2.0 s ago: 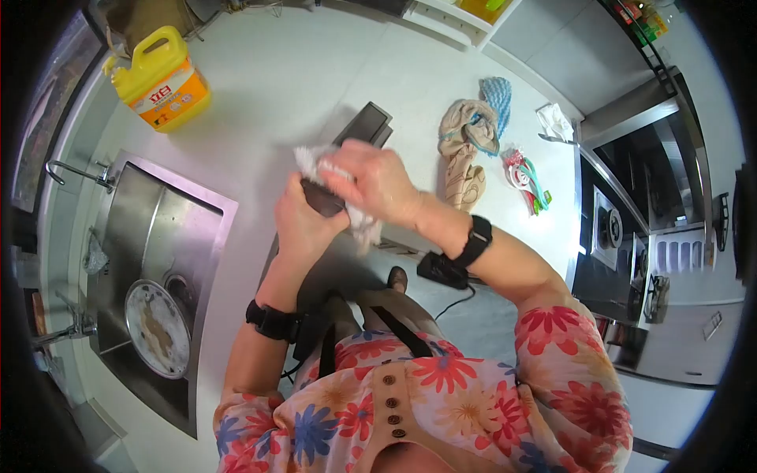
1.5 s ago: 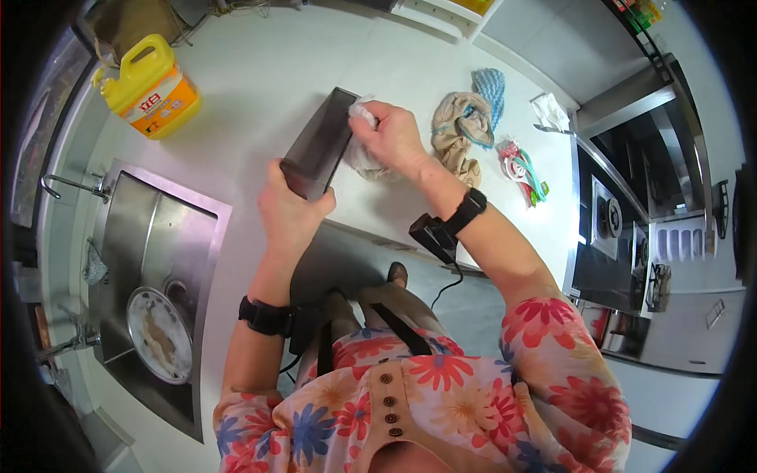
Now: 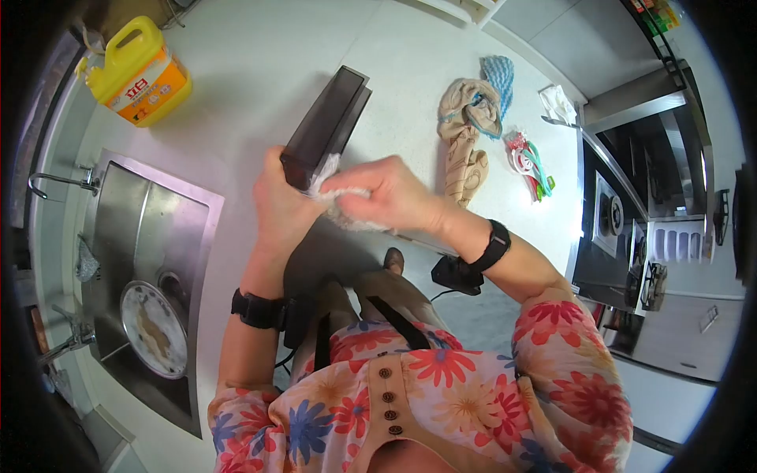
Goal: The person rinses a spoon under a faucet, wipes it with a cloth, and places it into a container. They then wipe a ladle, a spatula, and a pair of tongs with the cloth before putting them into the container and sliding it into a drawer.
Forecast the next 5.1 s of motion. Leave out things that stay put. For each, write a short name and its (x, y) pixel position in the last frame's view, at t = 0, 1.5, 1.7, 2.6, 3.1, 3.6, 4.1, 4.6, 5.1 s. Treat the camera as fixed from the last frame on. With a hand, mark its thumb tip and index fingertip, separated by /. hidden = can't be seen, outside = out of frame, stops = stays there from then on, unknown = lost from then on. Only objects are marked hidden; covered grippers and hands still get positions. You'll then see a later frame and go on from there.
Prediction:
smoky translucent plastic bin: (325, 130) (317, 142) (311, 143) (318, 144) (371, 138) (370, 142) (368, 139) (361, 129) (359, 132)
white fluffy cloth: (339, 199) (397, 127) (405, 140) (405, 154) (414, 163) (427, 167) (405, 165) (403, 151) (401, 145)
left hand: (326, 184)/(296, 155) (323, 196)/(295, 172) (315, 197)/(288, 174) (323, 198)/(298, 176) (374, 199)/(342, 169) (374, 199)/(347, 176) (371, 196)/(346, 174) (365, 184)/(342, 165) (359, 189)/(335, 170)
right hand: (347, 195)/(332, 184) (421, 83)/(398, 80) (422, 99)/(399, 99) (446, 116)/(430, 101) (431, 122)/(417, 119) (460, 139)/(449, 137) (400, 150)/(395, 139) (401, 100)/(399, 96) (398, 92)/(400, 96)

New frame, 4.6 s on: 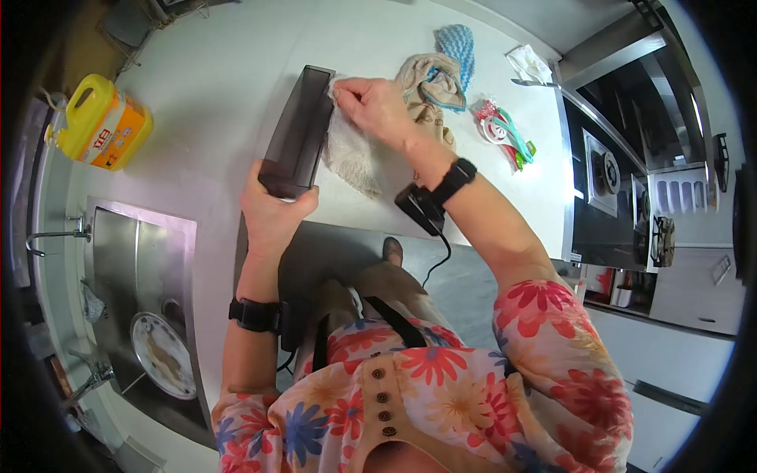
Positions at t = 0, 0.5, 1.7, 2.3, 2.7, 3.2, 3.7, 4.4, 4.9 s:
smoky translucent plastic bin: (298, 132) (298, 136) (307, 136) (305, 131) (310, 132) (316, 125) (330, 132) (317, 116) (319, 119)
white fluffy cloth: (350, 144) (354, 137) (347, 152) (337, 91) (365, 115) (382, 116) (358, 100) (366, 112) (360, 160)
left hand: (311, 187)/(286, 172) (308, 194)/(282, 179) (323, 183)/(295, 158) (323, 184)/(296, 159) (314, 189)/(289, 161) (325, 186)/(299, 161) (348, 180)/(321, 155) (332, 166)/(305, 143) (336, 168)/(314, 146)
right hand: (336, 93)/(337, 89) (340, 85)/(346, 88) (323, 85)/(330, 84) (302, 130)/(302, 125) (362, 61)/(357, 66) (421, 83)/(397, 75) (345, 97)/(332, 80) (366, 88)/(362, 86) (350, 120)/(347, 116)

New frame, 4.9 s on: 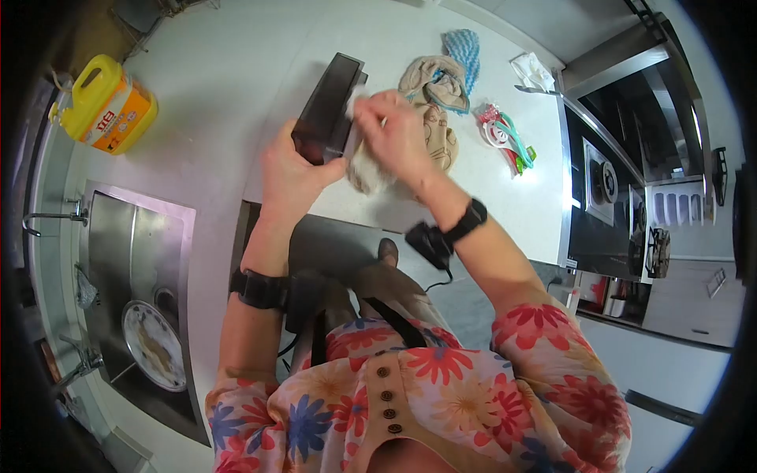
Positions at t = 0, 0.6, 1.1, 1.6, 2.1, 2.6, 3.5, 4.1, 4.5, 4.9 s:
smoky translucent plastic bin: (328, 111) (315, 113) (318, 126) (336, 142) (312, 107) (303, 107) (340, 133) (344, 133) (312, 114) (338, 148)
white fluffy cloth: (365, 154) (357, 150) (385, 121) (419, 117) (395, 123) (364, 167) (363, 112) (390, 124) (332, 172) (357, 182)
left hand: (342, 160)/(321, 137) (326, 157)/(298, 144) (311, 175)/(287, 152) (267, 187)/(274, 132) (288, 145)/(282, 134) (330, 149)/(276, 101) (357, 167)/(316, 112) (346, 176)/(316, 114) (300, 154)/(301, 114) (306, 172)/(325, 148)
right hand: (358, 114)/(355, 110) (345, 107)/(343, 108) (391, 73)/(382, 75) (422, 76)/(400, 80) (381, 126)/(387, 110) (351, 174)/(356, 153) (357, 89)/(350, 76) (383, 88)/(395, 75) (326, 160)/(323, 178) (355, 238)/(346, 225)

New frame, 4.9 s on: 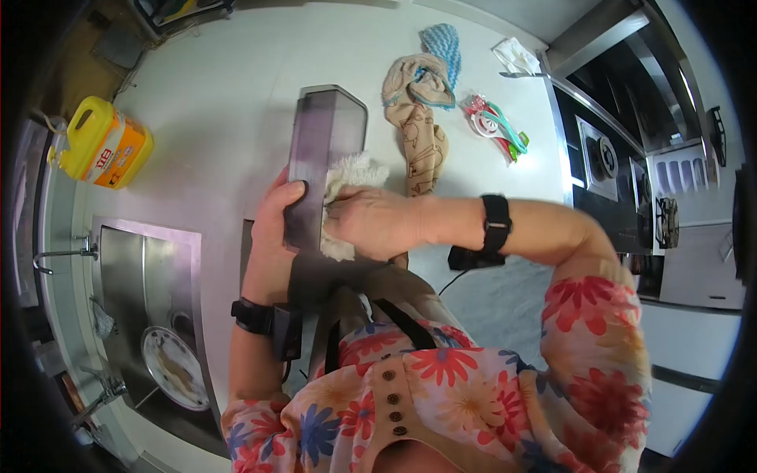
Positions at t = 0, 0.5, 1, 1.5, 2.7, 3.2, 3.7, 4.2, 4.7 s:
smoky translucent plastic bin: (325, 160) (316, 172) (323, 177) (322, 170) (314, 165) (307, 154) (255, 166) (275, 171) (245, 177)
white fluffy cloth: (349, 189) (340, 155) (339, 142) (342, 123) (333, 142) (331, 230) (373, 167) (295, 130) (358, 163)
left hand: (297, 186)/(313, 161) (278, 190)/(314, 168) (310, 190)/(326, 167) (329, 195)/(327, 165) (321, 187)/(318, 156) (299, 187)/(303, 140) (241, 202)/(251, 131) (277, 202)/(277, 153) (238, 213)/(240, 146)
right hand: (353, 244)/(343, 233) (356, 170)/(337, 162) (337, 207)/(315, 177) (340, 174)/(331, 145) (335, 190)/(329, 177) (315, 214)/(288, 208) (375, 155)/(343, 141) (297, 184)/(286, 160) (370, 166)/(347, 161)

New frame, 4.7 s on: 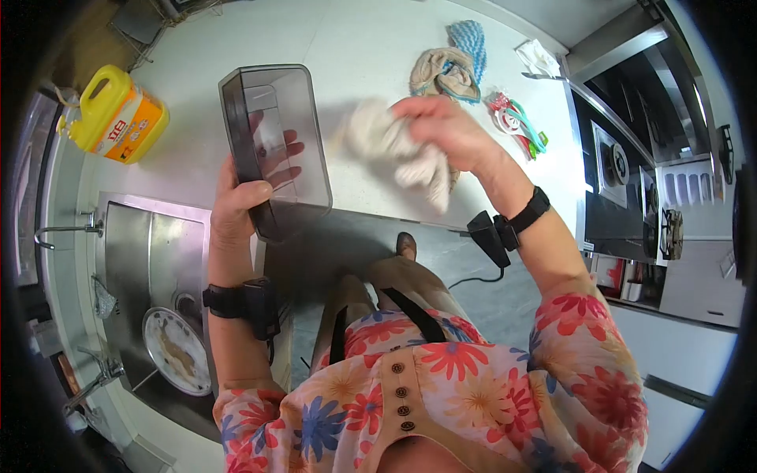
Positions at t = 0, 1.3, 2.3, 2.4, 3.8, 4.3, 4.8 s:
smoky translucent plastic bin: (277, 151) (327, 137) (359, 174) (344, 176) (308, 139) (456, 125) (514, 98)
white fluffy cloth: (393, 147) (378, 125) (368, 136) (375, 131) (393, 199) stops
tan patterned cloth: (447, 160) (447, 160) (447, 160) (447, 160) (447, 151) (533, 135) (522, 205)
left hand: (269, 187)/(271, 121) (304, 155)/(296, 107) (326, 181)/(329, 126) (315, 184)/(313, 123) (285, 145)/(272, 126) (446, 117)/(423, 78) (478, 104)/(467, 25)
right hand: (404, 151)/(380, 144) (376, 120)/(356, 117) (387, 118)/(360, 125) (398, 113)/(368, 111) (441, 135)/(452, 121) (485, 108)/(455, 103) (494, 160)/(464, 149)

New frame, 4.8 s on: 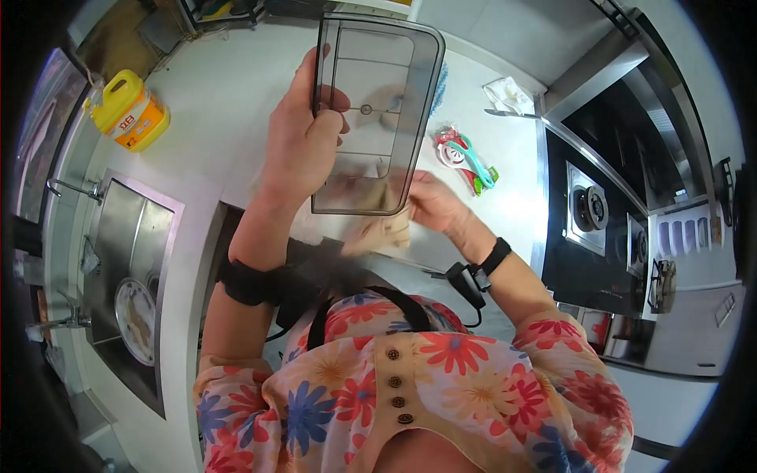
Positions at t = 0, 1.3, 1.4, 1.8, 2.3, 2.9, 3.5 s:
smoky translucent plastic bin: (373, 115) (306, 122) (320, 121) (344, 128) (374, 183) (346, 177) (297, 147)
tan patterned cloth: (378, 215) (418, 225) (413, 197) (371, 179) (394, 146) (377, 111) (364, 169)
left hand: (326, 122)/(329, 57) (268, 112)/(256, 71) (279, 112)/(270, 67) (315, 125)/(310, 84) (353, 181)/(345, 130) (358, 179)/(372, 156) (282, 153)/(282, 134)
right hand: (394, 182)/(373, 173) (395, 199)/(392, 203) (402, 161)/(390, 168) (395, 131)/(364, 140) (401, 89)/(361, 83) (381, 130)/(366, 77) (379, 227)/(358, 195)

